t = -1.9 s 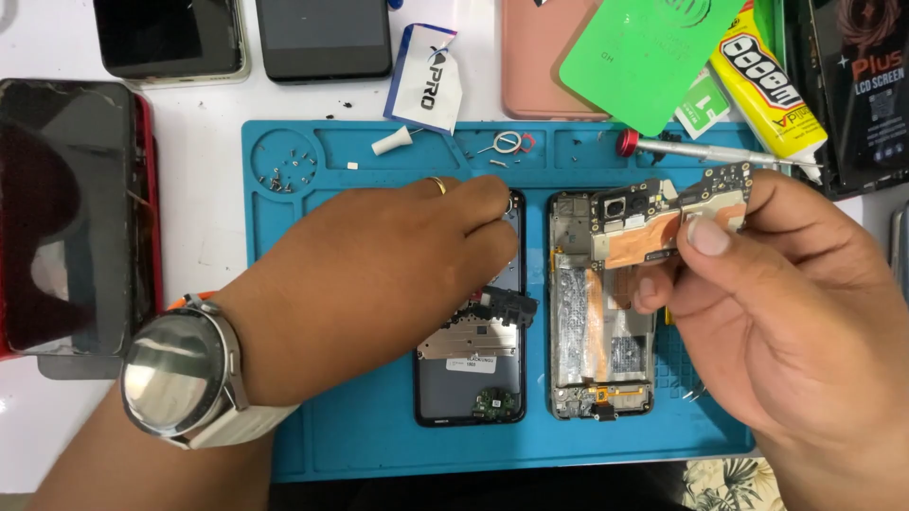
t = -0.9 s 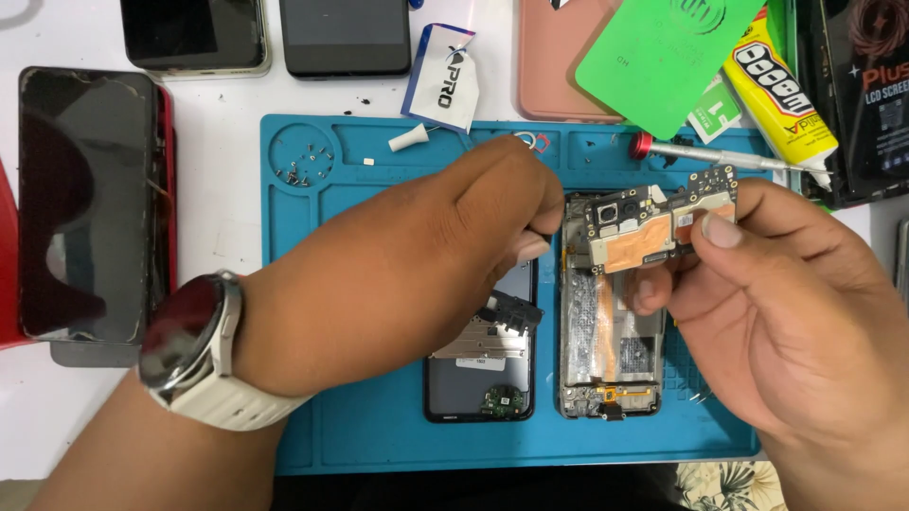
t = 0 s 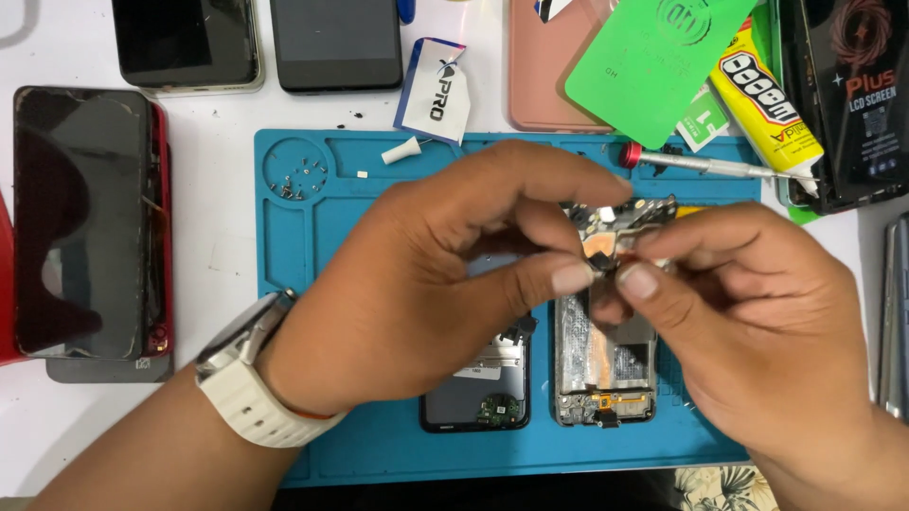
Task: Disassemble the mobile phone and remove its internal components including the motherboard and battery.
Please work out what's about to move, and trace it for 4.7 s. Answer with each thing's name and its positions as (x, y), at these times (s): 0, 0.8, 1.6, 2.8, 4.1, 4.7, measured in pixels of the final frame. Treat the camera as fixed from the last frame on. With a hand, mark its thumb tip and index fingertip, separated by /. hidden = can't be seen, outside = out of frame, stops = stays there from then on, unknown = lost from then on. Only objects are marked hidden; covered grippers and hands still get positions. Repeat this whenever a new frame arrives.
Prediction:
motherboard with copper foil: (619, 234) (587, 270) (577, 264) (579, 267) (624, 235) (631, 231)
left hand: (583, 272)/(612, 193) (544, 278)/(620, 200) (549, 292)/(601, 140) (563, 287)/(594, 127) (495, 206)/(512, 180) (499, 204)/(511, 198)
right hand: (625, 279)/(640, 256) (643, 269)/(641, 244) (614, 277)/(617, 266) (641, 286)/(656, 216) (661, 249)/(694, 182) (670, 244)/(706, 181)

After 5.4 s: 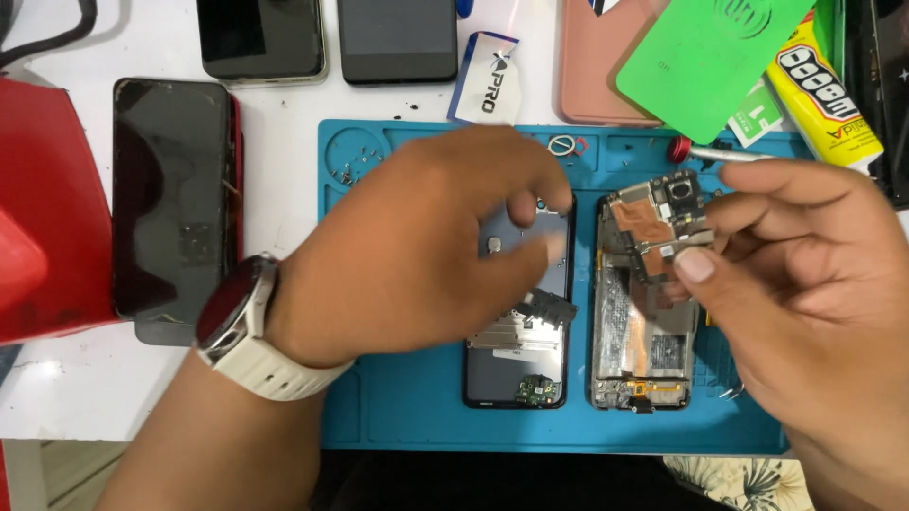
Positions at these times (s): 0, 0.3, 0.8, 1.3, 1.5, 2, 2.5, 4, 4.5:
motherboard with copper foil: (659, 224) (673, 224) (693, 209) (721, 187) (747, 152) (737, 167) (728, 174) (759, 193) (730, 179)
black plastic speaker module: (543, 305) (543, 305) (541, 293) (534, 274) stops
left hand: (551, 242)/(561, 212) (502, 329)/(533, 287) (508, 283)/(474, 303) (530, 205)/(508, 218) (546, 219)/(546, 215) (492, 224)/(503, 210) (473, 245)/(474, 254) (503, 238)/(544, 215) (523, 244)/(549, 236)
right hand: (682, 257)/(731, 174) (709, 251)/(758, 176) (744, 224)/(801, 156) (782, 207)/(832, 139) (815, 174)/(873, 107) (816, 175)/(861, 109) (803, 176)/(862, 118) (864, 192)/(872, 124) (801, 159)/(838, 115)

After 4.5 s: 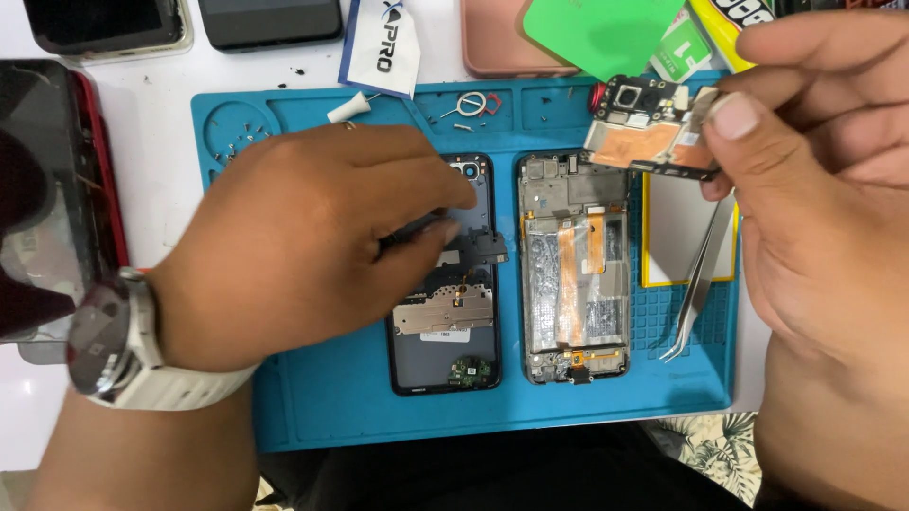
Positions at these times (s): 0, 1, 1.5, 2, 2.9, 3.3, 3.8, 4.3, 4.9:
motherboard with copper foil: (653, 128) (538, 102) (529, 112) (623, 76) (584, 115) (585, 137) (589, 150) (590, 169) (590, 171)
curved metal tweezers: (704, 273) (704, 273) (697, 302) (782, 191) (759, 169) (754, 170) (752, 173) (749, 177) (748, 182)
left hand: (432, 221)/(457, 209) (503, 140)/(498, 74) (492, 148)/(488, 81) (537, 112)/(546, 45) (540, 141)/(550, 86) (539, 157)/(559, 111) (534, 168)/(563, 116) (541, 179)/(566, 146) (532, 171)/(562, 145)
right hand: (722, 97)/(761, 42) (755, 69)/(790, 22) (701, 276)/(711, 246) (767, 222)/(775, 134) (745, 168)/(747, 153) (740, 165)/(746, 150) (734, 168)/(736, 153) (734, 170)/(736, 155) (738, 178)/(737, 160)

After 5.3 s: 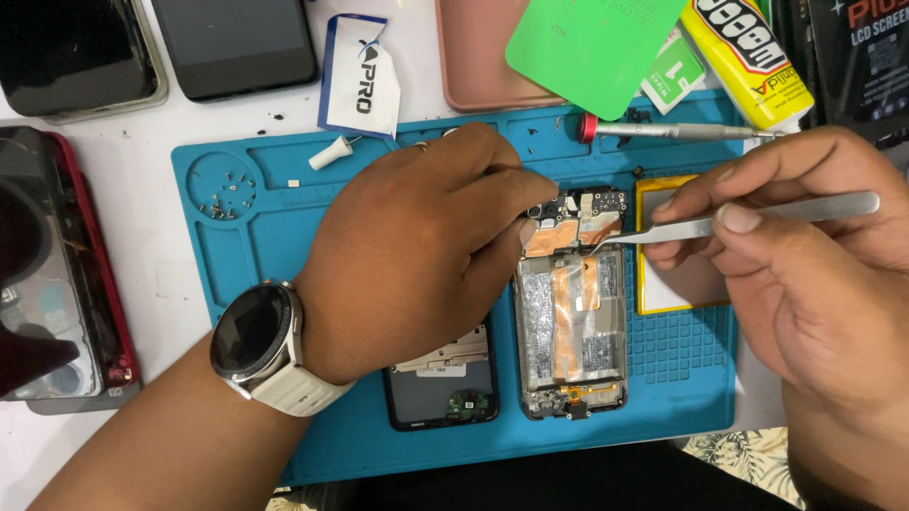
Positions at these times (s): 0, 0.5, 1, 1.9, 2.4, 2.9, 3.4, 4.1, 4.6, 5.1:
curved metal tweezers: (739, 220) (755, 216) (796, 249) (779, 173) (765, 170) (777, 162) (774, 159) (749, 176) (783, 170) (649, 250)
left hand: (506, 214)/(544, 191) (524, 233)/(537, 198) (521, 234)/(538, 198) (522, 230)/(539, 197) (522, 232)/(540, 195) (519, 234)/(539, 204) (522, 234)/(541, 200) (521, 232)/(545, 192) (513, 234)/(549, 194) (538, 250)/(541, 194)
right hand: (728, 209)/(728, 191) (750, 207)/(753, 178) (860, 177)/(732, 183) (764, 157)/(761, 140) (760, 153)/(791, 140) (776, 138)/(809, 126) (759, 128)/(798, 123) (726, 152)/(757, 130) (768, 140)/(782, 101) (585, 298)/(633, 180)

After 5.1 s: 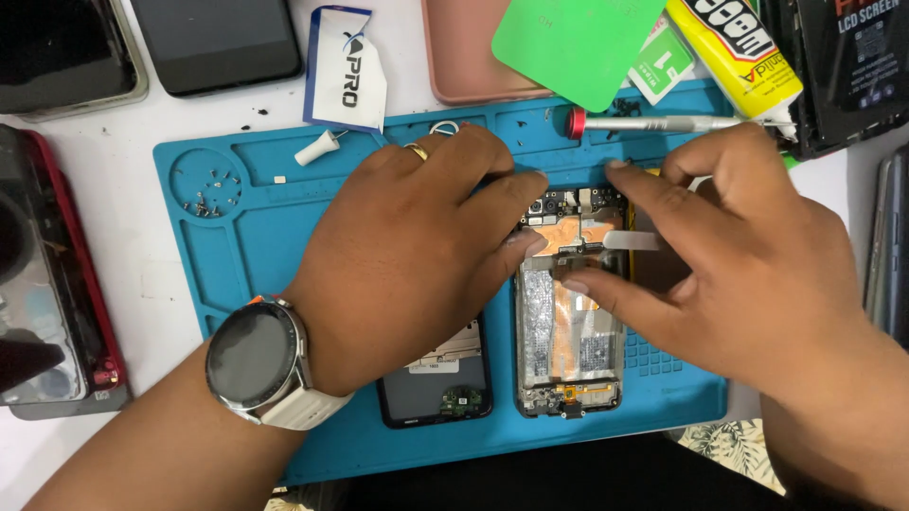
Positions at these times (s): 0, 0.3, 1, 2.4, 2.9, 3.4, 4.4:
motherboard with copper foil: (572, 223) (574, 222) (596, 251) (586, 252) (587, 252) (588, 249) (613, 272)
phone frame with copper ribbon cables: (570, 302) (569, 305) (575, 328) (565, 337) (566, 338) (564, 338) (579, 362)
curved metal tweezers: (642, 241) (648, 225) (681, 218) (687, 229) (702, 224) (676, 245) (788, 161)
left hand: (531, 242)/(532, 186) (538, 330)/(536, 183) (554, 333)/(564, 213) (543, 272)/(577, 177) (543, 274)/(587, 176) (541, 269)/(581, 164) (554, 285)/(594, 168)
right hand: (579, 291)/(625, 171) (588, 282)/(620, 178) (608, 295)/(655, 203) (629, 238)/(626, 203) (632, 241)/(629, 219) (614, 246)/(614, 209) (724, 190)/(754, 87)

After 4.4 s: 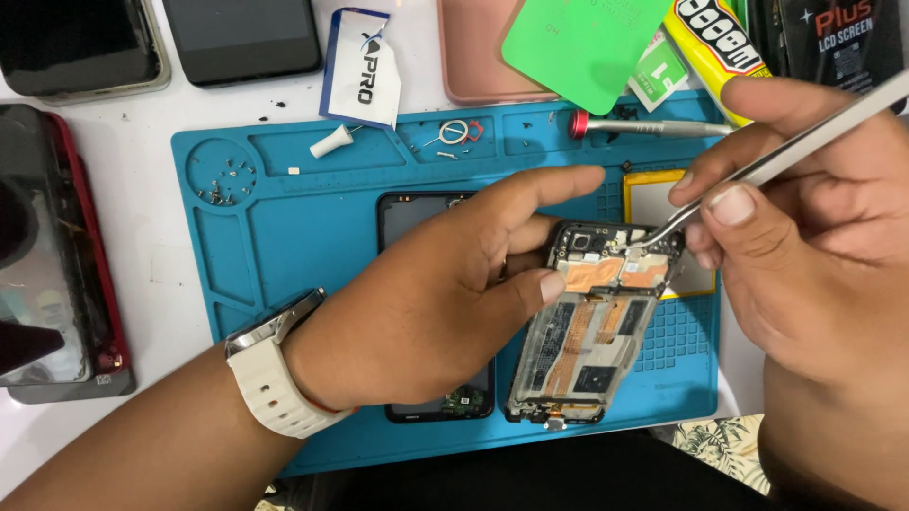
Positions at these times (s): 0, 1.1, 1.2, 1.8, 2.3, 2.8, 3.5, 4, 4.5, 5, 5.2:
motherboard with copper foil: (615, 261) (624, 274) (624, 276) (622, 276) (619, 272) (620, 278) (628, 282) (631, 288) (632, 292) (620, 259) (602, 225)
phone frame with copper ribbon cables: (589, 329) (594, 340) (594, 340) (592, 340) (591, 338) (591, 341) (592, 346) (594, 352) (591, 352) (588, 327) (583, 296)
curved metal tweezers: (774, 163) (770, 155) (770, 155) (768, 156) (765, 156) (772, 163) (767, 164) (772, 203) (744, 165) (826, 172) (736, 182)
left hand: (560, 272)/(597, 165) (562, 285)/(619, 218) (562, 284)/(619, 221) (567, 284)/(623, 222) (564, 273)/(615, 214) (549, 273)/(612, 227) (563, 271)/(619, 218) (569, 271)/(620, 226) (574, 278)/(631, 255) (555, 255)/(612, 222) (549, 234)/(589, 183)
right hand: (717, 188)/(743, 96) (713, 183)/(727, 140) (712, 183)/(726, 140) (710, 180)/(729, 138) (706, 177)/(732, 137) (709, 186)/(735, 143) (708, 189)/(733, 143) (710, 205)/(750, 158) (689, 190)/(698, 148) (825, 158)/(818, 108) (657, 215)/(673, 187)

